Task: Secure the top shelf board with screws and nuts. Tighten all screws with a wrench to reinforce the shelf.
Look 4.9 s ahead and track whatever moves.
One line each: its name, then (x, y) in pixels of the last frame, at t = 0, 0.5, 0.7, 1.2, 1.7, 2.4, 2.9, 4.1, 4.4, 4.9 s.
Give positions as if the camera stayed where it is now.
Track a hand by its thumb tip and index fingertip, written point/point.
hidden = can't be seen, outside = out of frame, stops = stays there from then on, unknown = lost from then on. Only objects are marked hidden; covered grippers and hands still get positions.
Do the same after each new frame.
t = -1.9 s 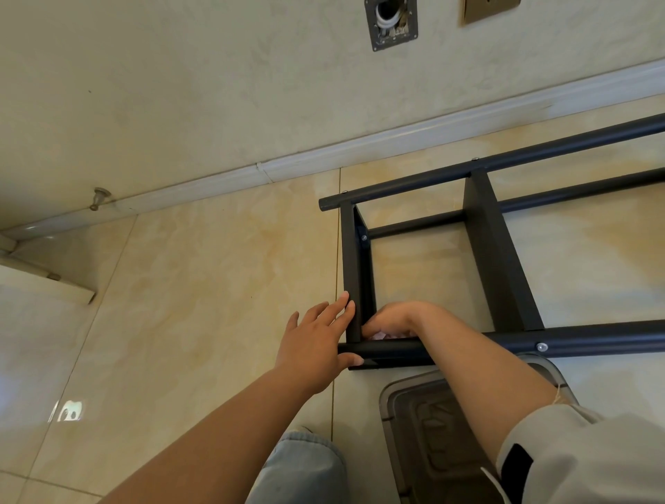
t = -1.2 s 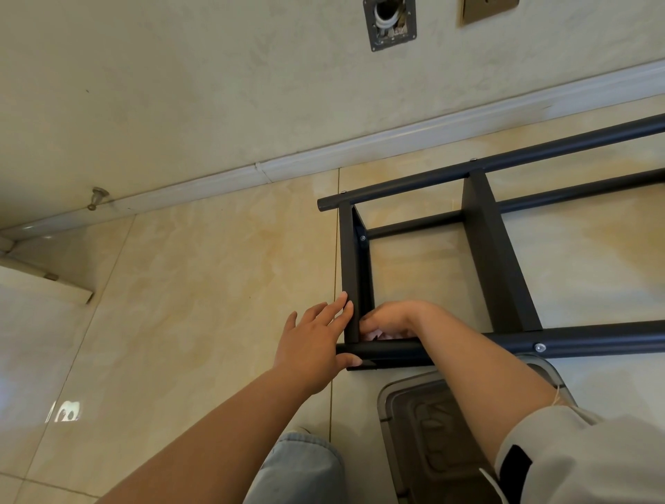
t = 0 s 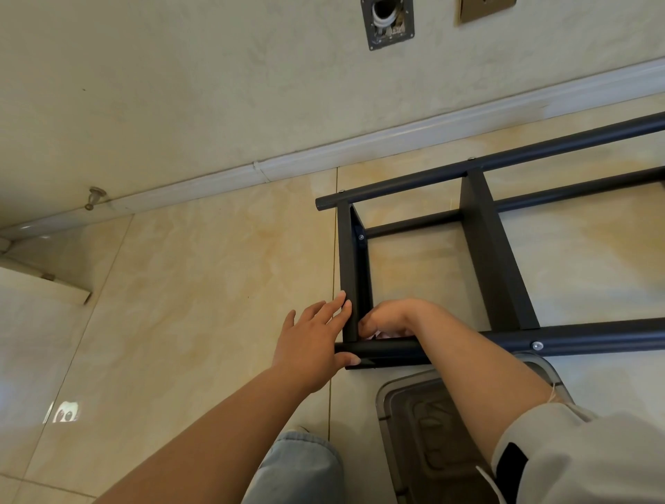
black three-tier shelf: (496, 253) (496, 252) (496, 253) (496, 253) (496, 253) (497, 248) (517, 212) (304, 101) (301, 145) (355, 150)
left hand: (359, 348)/(351, 292) (359, 348)/(350, 292) (360, 348)/(351, 292) (360, 348)/(351, 292) (360, 349)/(351, 293) (363, 347)/(345, 346) (360, 282)/(341, 275) (186, 151)/(194, 157) (196, 160)/(200, 156) (319, 288)/(297, 260)
right hand: (358, 332)/(357, 340) (357, 333)/(359, 342) (357, 335)/(360, 342) (358, 333)/(361, 341) (358, 334)/(358, 339) (357, 336)/(371, 338) (376, 288)/(383, 285) outside outside (450, 174)/(483, 183)

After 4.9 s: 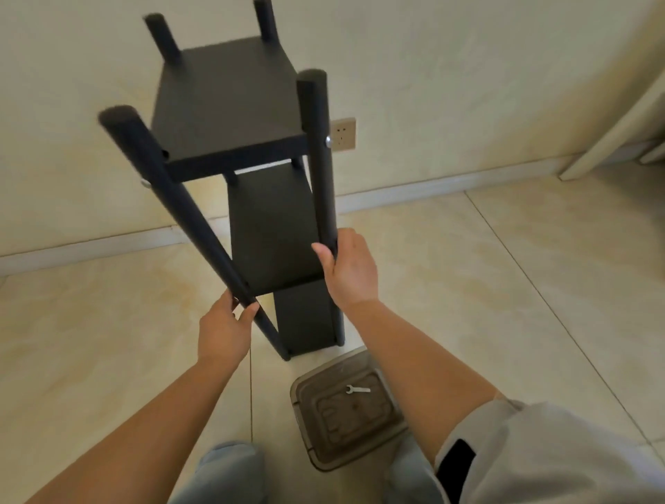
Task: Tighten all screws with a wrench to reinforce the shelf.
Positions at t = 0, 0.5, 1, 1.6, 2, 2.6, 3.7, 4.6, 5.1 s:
black three-tier shelf: (274, 227) (275, 224) (271, 225) (273, 223) (276, 220) (267, 249) (262, 240) (269, 243) (267, 245)
small silver wrench: (357, 390) (355, 388) (352, 387) (342, 385) (334, 383) (280, 253) (235, 144) (242, 155) (257, 143)
left hand: (255, 301)/(238, 288) (268, 317)/(256, 315) (268, 318)/(256, 314) (267, 316)/(256, 313) (254, 295)/(243, 288) (244, 292)/(238, 279) (265, 268)/(237, 235) (275, 272)/(246, 238) (272, 273)/(246, 237)
right hand: (317, 239)/(332, 242) (345, 365)/(352, 373) (363, 387)/(358, 388) (368, 394)/(363, 400) (334, 374)/(339, 372) (293, 258)/(281, 259) (246, 134)/(240, 125) (242, 164)/(239, 153) (269, 129)/(257, 132)

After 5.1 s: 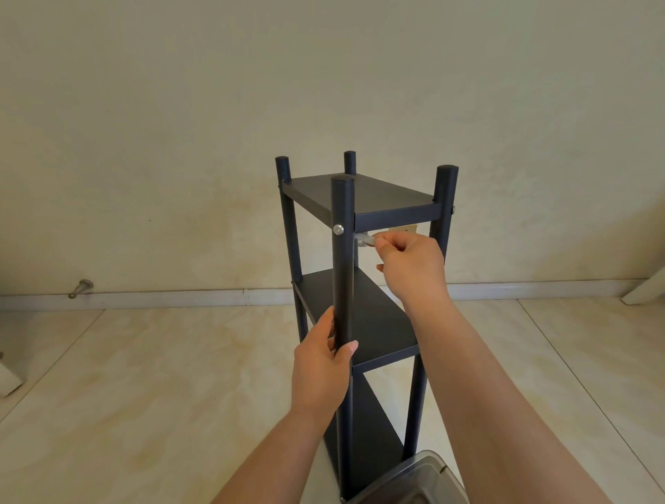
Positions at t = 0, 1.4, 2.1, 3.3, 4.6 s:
black three-tier shelf: (356, 314) (342, 318) (364, 312) (341, 343) (337, 348)
small silver wrench: (371, 241) (378, 308) (318, 347) (330, 294) (328, 284)
left hand: (358, 337)/(340, 305) (303, 348)/(294, 331) (342, 356)/(341, 347) (322, 331)/(307, 312) (320, 334)/(304, 317)
right hand: (381, 234)/(371, 234) (381, 310)/(381, 314) (317, 351)/(315, 354) (341, 293)/(337, 285) (341, 281)/(332, 273)

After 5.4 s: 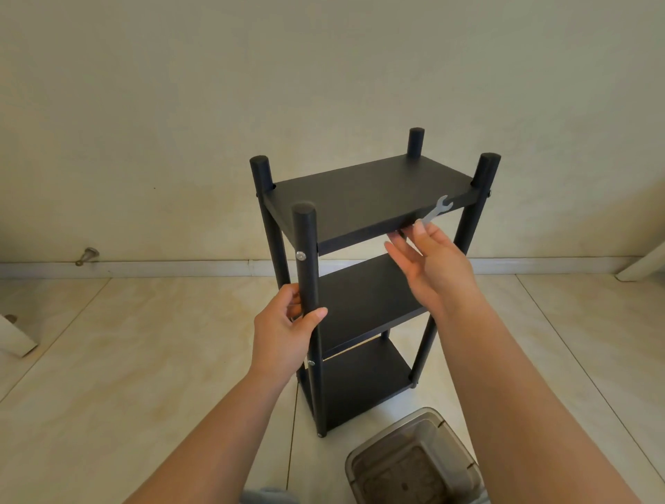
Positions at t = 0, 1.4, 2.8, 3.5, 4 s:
black three-tier shelf: (364, 299) (296, 295) (277, 312) (281, 312) (293, 314)
small silver wrench: (433, 213) (356, 290) (322, 264) (329, 267) hidden
left hand: (324, 302)/(311, 288) (360, 320)/(341, 288) (323, 308)/(308, 285) (332, 312)/(317, 287) (353, 332)/(337, 302)
right hand: (413, 225)/(405, 218) (355, 294)/(355, 296) (322, 265)/(314, 261) (327, 266)/(324, 271) (362, 259)/(362, 261)

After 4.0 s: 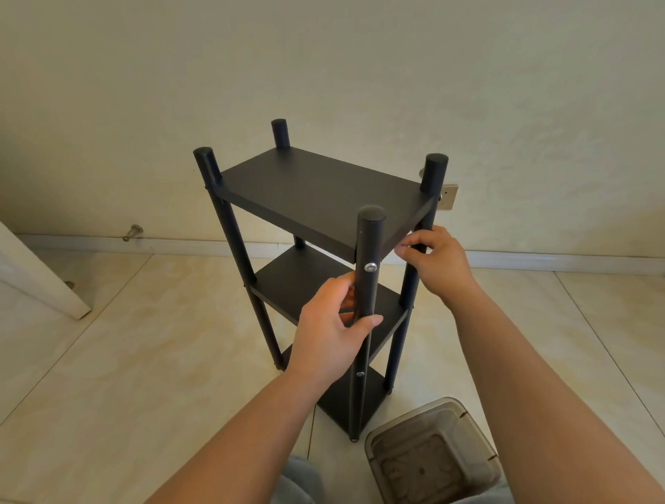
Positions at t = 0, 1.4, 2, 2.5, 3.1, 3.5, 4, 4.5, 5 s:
black three-tier shelf: (324, 291) (344, 292) (342, 298) (344, 298) (337, 289) (329, 278) stops
small silver wrench: hidden (382, 258) (378, 237) (385, 234) (386, 282) (353, 349) (353, 332) (355, 325) (355, 332)
left hand: (383, 312)/(369, 282) (364, 286)/(346, 265) (373, 289)/(354, 266) (379, 291)/(358, 269) (351, 263)/(331, 242) (334, 240)/(313, 223) (332, 240)/(309, 225) (335, 242)/(311, 227) (337, 243)/(313, 228)
right hand: (394, 242)/(395, 244) (389, 257)/(383, 260) (382, 227)/(373, 237) (397, 224)/(381, 224) (392, 287)/(386, 293) (360, 349)/(353, 351) (365, 324)/(354, 328) (362, 324)/(351, 325) (362, 329)/(352, 331)

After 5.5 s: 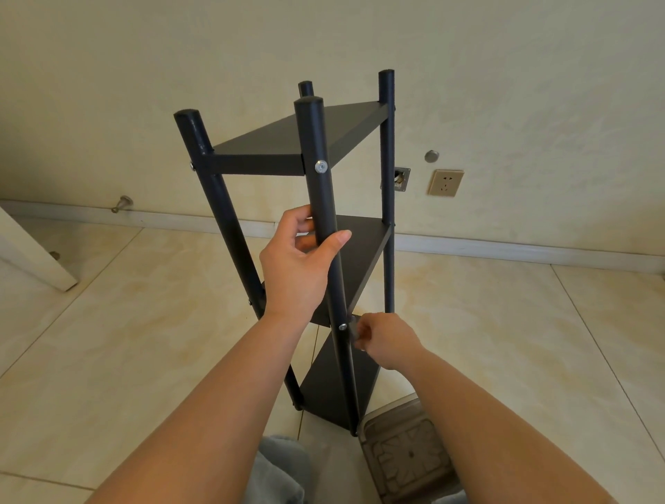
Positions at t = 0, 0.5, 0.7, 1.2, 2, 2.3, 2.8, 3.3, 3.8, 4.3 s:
black three-tier shelf: (336, 262) (347, 276) (348, 277) (326, 273) (286, 273) (267, 280) (273, 279) (273, 278) (267, 280) (270, 284)
small silver wrench: (354, 328) (391, 286) (382, 288) (338, 299) (363, 333) (356, 331) (343, 334) (339, 325) (343, 313) (375, 306)
left hand: (347, 226)/(322, 207) (362, 285)/(343, 260) (353, 294)/(337, 272) (256, 266)/(240, 238) (355, 286)/(347, 258) (359, 278)/(349, 268) (327, 254)/(310, 224) (330, 252)/(311, 222) (328, 253)/(307, 223) (338, 265)/(323, 231)
right hand: (363, 339)/(356, 335) (375, 289)/(374, 291) (363, 294)/(363, 296) (325, 313)/(321, 312) (354, 338)/(359, 341) (347, 345)/(350, 347) (354, 330)/(347, 335) (342, 321)/(334, 324) (352, 304)/(340, 308) (374, 314)/(373, 318)

